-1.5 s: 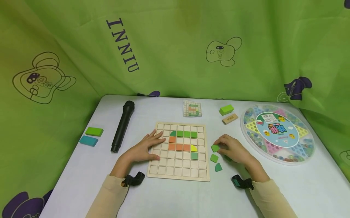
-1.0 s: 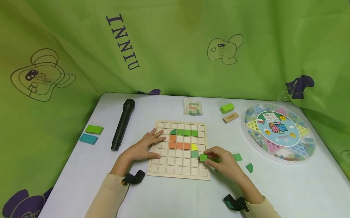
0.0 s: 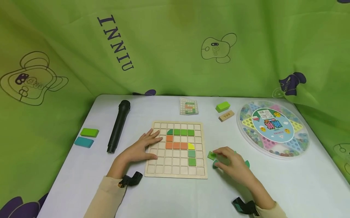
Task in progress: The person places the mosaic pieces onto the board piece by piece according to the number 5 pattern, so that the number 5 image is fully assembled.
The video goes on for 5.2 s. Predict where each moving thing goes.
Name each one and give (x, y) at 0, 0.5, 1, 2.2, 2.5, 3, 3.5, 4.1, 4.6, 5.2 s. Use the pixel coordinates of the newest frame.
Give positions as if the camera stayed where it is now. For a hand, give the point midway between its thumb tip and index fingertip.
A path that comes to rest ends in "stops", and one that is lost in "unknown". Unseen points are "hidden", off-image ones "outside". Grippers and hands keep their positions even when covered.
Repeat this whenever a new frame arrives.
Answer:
dark green quarter-circle tile: (247, 164) (246, 165) (243, 164) (192, 170) stops
mint green square tile: (234, 155) (234, 155) (234, 155) (234, 155) (234, 155) (234, 155) (234, 155) (235, 155) (207, 163) (185, 169)
right hand: (214, 159) (246, 166) (242, 166) (190, 173) (190, 173) (195, 168) (229, 153) (236, 156) (206, 165) (184, 172)

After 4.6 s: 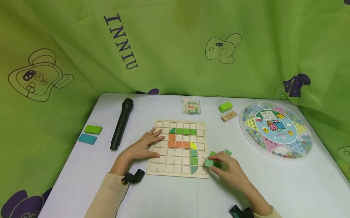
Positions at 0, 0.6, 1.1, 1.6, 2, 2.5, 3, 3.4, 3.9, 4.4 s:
mint green square tile: (209, 163) (187, 168) stops
mint green square tile: (228, 153) (228, 153) (228, 153) (228, 153) (227, 154) (210, 158) (180, 168) (178, 169) stops
right hand: (208, 165) (185, 171) (186, 171) (218, 155) (228, 156) (211, 160) (180, 170) (176, 171) (179, 171) (208, 167)

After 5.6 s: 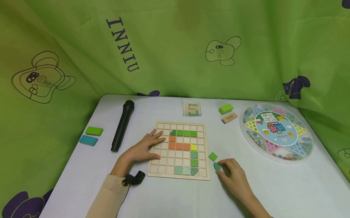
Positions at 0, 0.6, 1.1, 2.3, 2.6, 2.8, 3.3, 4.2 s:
lime green square tile: (213, 156) (213, 156) (213, 156) (213, 156) (213, 156) (213, 157) (214, 156) (177, 161)
dark green quarter-circle tile: (217, 167) (183, 169) (171, 169) stops
right hand: (217, 169) (182, 173) (169, 172) (188, 161) (209, 156) (213, 158) (215, 157) (177, 162)

